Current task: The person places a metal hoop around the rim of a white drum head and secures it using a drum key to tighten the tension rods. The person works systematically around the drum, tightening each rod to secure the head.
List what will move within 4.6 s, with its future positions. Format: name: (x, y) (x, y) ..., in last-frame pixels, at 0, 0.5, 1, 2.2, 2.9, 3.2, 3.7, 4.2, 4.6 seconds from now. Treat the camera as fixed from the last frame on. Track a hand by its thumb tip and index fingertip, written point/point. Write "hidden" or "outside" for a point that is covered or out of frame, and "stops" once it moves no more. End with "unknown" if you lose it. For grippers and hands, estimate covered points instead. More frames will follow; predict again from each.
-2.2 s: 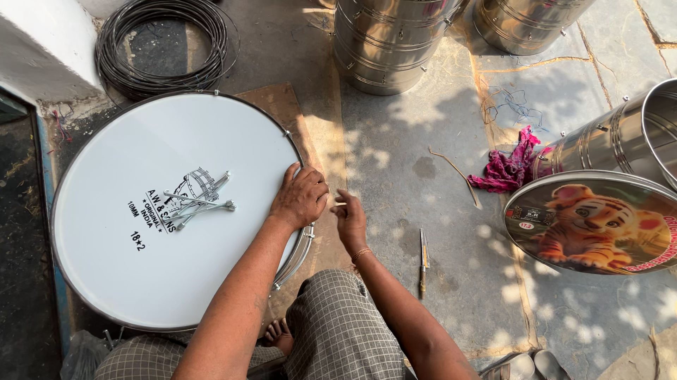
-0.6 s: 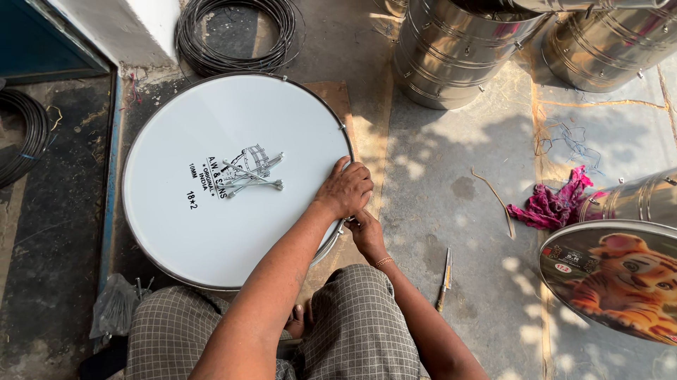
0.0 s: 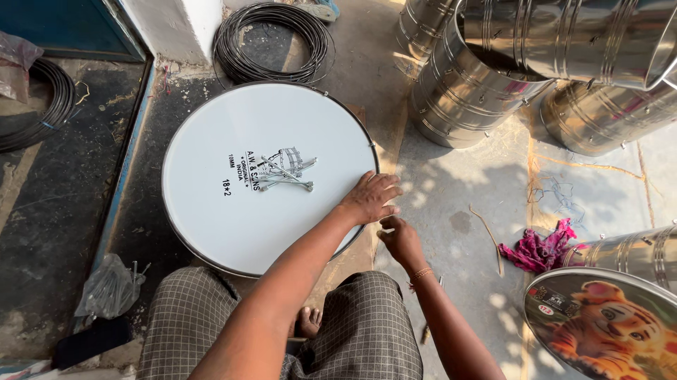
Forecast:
silver tension rod: (290, 178) (293, 177) (266, 210) (267, 216) (266, 217) (267, 221) (261, 217) stops
left hand: (400, 204)/(400, 189) (214, 217)/(216, 209) (269, 225)/(265, 228) (276, 236)/(266, 240) (272, 235)/(262, 239) (271, 234)/(261, 238) (268, 230)/(257, 236) stops
right hand: (379, 232)/(384, 222) (302, 185)/(306, 181) (270, 241)/(278, 240) (267, 257)/(282, 249) (262, 259)/(280, 251) (258, 259)/(272, 252) (256, 258)/(276, 251) (255, 252)/(267, 248) (254, 252)/(265, 249)

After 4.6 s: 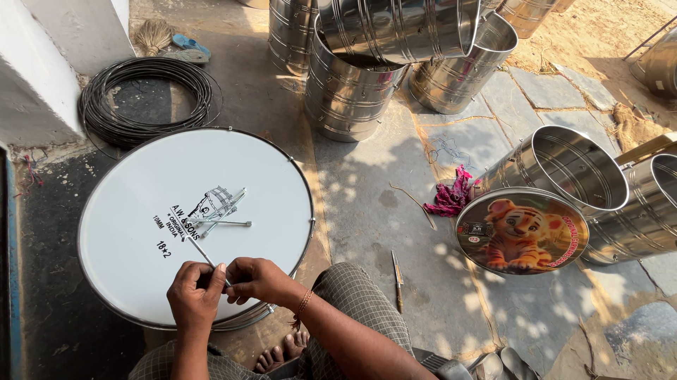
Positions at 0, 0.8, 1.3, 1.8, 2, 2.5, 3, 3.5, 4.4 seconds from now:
steel drum with white head and metal hoop: (196, 227) (196, 227) (196, 227) (199, 227) (199, 225) (209, 218) (202, 219) stops
silver tension rod: (208, 260) (264, 256) (331, 231) (328, 251) (330, 249) (331, 224) (333, 196) (322, 225) (313, 241)
left hand: (223, 265)/(213, 275) (242, 272)/(229, 273) (77, 273)/(82, 279) (122, 287)/(119, 286) (121, 299)/(115, 297) (164, 315)/(168, 324) (122, 346)/(116, 345) (155, 348)/(142, 339) (318, 253)/(310, 248)
right hand: (223, 289)/(232, 285) (266, 235)/(259, 247) (322, 220)/(325, 228) (316, 237)/(317, 239) (318, 233)/(319, 236) (313, 182)/(308, 189) (323, 186)/(331, 193) (319, 225)/(325, 222) (318, 240)/(324, 234)

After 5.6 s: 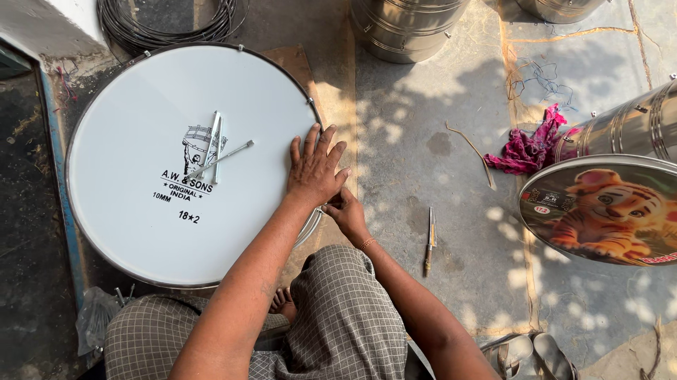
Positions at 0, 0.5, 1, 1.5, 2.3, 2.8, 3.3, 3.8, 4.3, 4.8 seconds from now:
left hand: (347, 173)/(341, 145) (346, 172)/(339, 149) (347, 173)/(341, 150) (345, 173)/(340, 152) (344, 174)/(340, 153) (344, 174)/(341, 154) (344, 173)/(341, 153) (343, 172)/(340, 153) (344, 172)/(339, 152) (167, 209)/(162, 199)
right hand: (324, 208)/(330, 198) (320, 205)/(329, 194) (319, 204)/(326, 191) (324, 204)/(329, 191) (342, 193)/(354, 166) (323, 210)/(333, 192) (322, 206)/(325, 198) (323, 204)/(326, 200) (327, 202)/(329, 202) (256, 157)/(249, 151)

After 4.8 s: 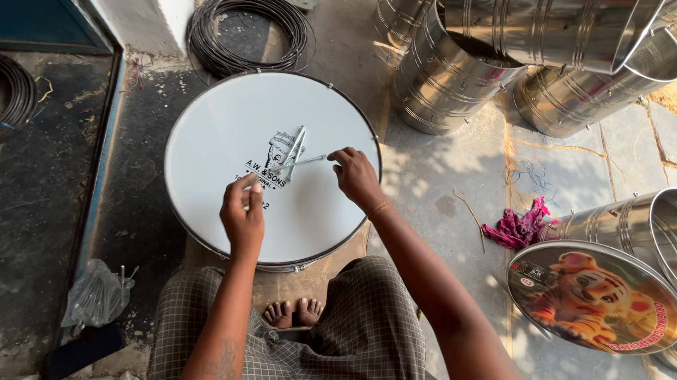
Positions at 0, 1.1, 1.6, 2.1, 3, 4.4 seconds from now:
silver tension rod: (306, 161) (278, 214) (279, 216) (280, 218) (278, 218) (388, 218)
left hand: (259, 187)/(255, 178) (290, 229)/(288, 228) (289, 230)/(284, 229) (290, 232)/(285, 231) (289, 230)/(285, 229) (177, 164)/(172, 166)
right hand: (336, 165)/(330, 159) (283, 253)/(292, 241) (275, 253)/(290, 244) (276, 254)/(289, 246) (277, 258)/(296, 246) (382, 194)/(380, 202)

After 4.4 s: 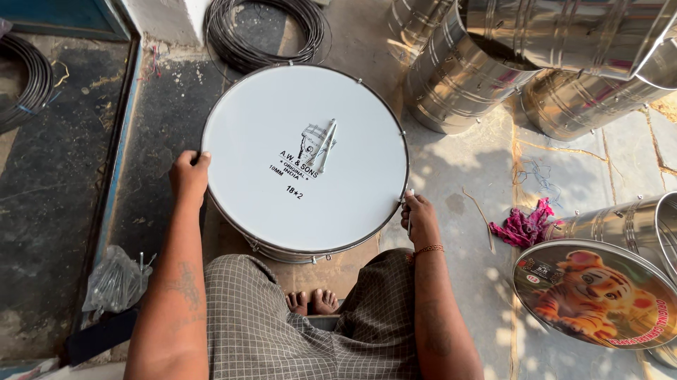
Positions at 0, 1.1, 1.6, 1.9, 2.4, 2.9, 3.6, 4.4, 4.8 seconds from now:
steel drum with white head and metal hoop: (305, 158) (287, 146) stops
silver tension rod: (409, 216) (412, 115) (405, 192) (388, 202) (372, 208) (370, 210) hidden hidden hidden
left hand: (208, 155)/(202, 156) (229, 221)/(214, 232) (362, 226)/(357, 215) (370, 222)/(364, 212) (369, 223)/(365, 213) (369, 222)/(366, 217) (410, 185)/(408, 174) (407, 191)/(401, 183) (407, 190)/(400, 184)
right hand: (408, 193)/(406, 201) (409, 117)/(406, 125) (400, 197)/(400, 195) (390, 198)/(395, 196) (377, 207)/(383, 202) (376, 207)/(381, 206) (373, 219)/(378, 213) stops

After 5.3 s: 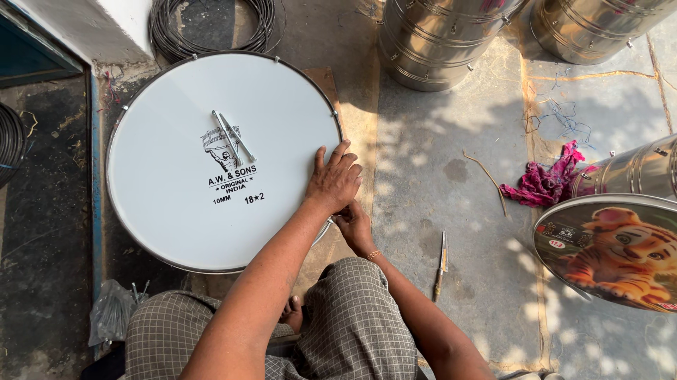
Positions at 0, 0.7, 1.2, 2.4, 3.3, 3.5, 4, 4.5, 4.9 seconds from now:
silver tension rod: (237, 137) (237, 137) (237, 137) (237, 137) (237, 137) (237, 137) (228, 147) (208, 206) (224, 225)
left hand: (360, 180)/(354, 172) (359, 179)/(354, 174) (358, 180)/(353, 175) (359, 180)/(355, 172) (359, 177)/(355, 169) (352, 179)/(347, 157) (169, 221)/(163, 213) (210, 214)/(208, 207) (233, 230)/(231, 231)
right hand: (333, 216)/(339, 202) (334, 215)/(338, 200) (337, 218)/(347, 198) (332, 215)/(338, 207) (336, 215)/(341, 210) (343, 209)/(348, 202) (241, 163)/(246, 155) (230, 230)/(237, 229) (229, 261)/(241, 246)

